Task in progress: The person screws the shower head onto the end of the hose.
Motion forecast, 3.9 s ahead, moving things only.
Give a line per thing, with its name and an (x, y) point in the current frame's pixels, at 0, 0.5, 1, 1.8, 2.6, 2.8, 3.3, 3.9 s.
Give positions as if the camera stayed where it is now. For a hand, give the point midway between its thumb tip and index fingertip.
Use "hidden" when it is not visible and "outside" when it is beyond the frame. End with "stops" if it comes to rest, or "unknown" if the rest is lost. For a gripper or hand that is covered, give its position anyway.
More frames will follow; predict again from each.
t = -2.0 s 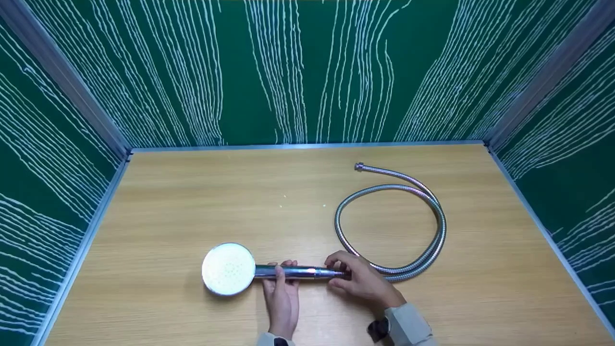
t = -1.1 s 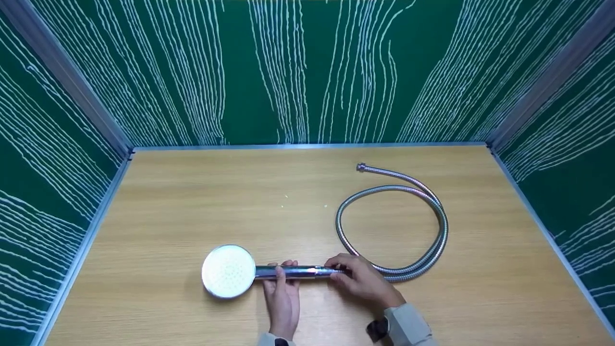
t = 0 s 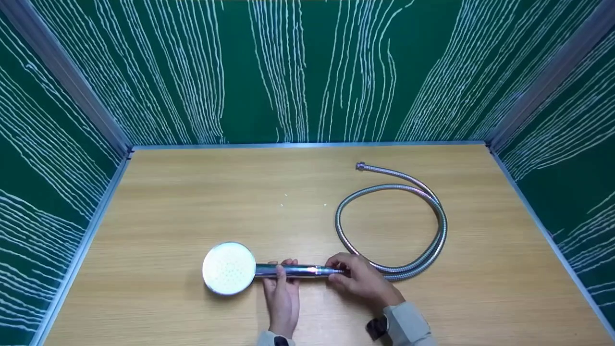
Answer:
chrome shower head with round white face: (249, 270) (249, 270) (250, 270) (251, 268) (254, 257) (258, 244) (264, 230) (264, 226)
left hand: (290, 261) (290, 261) (290, 260) (291, 259) (294, 252) (298, 244) (300, 241) (300, 240)

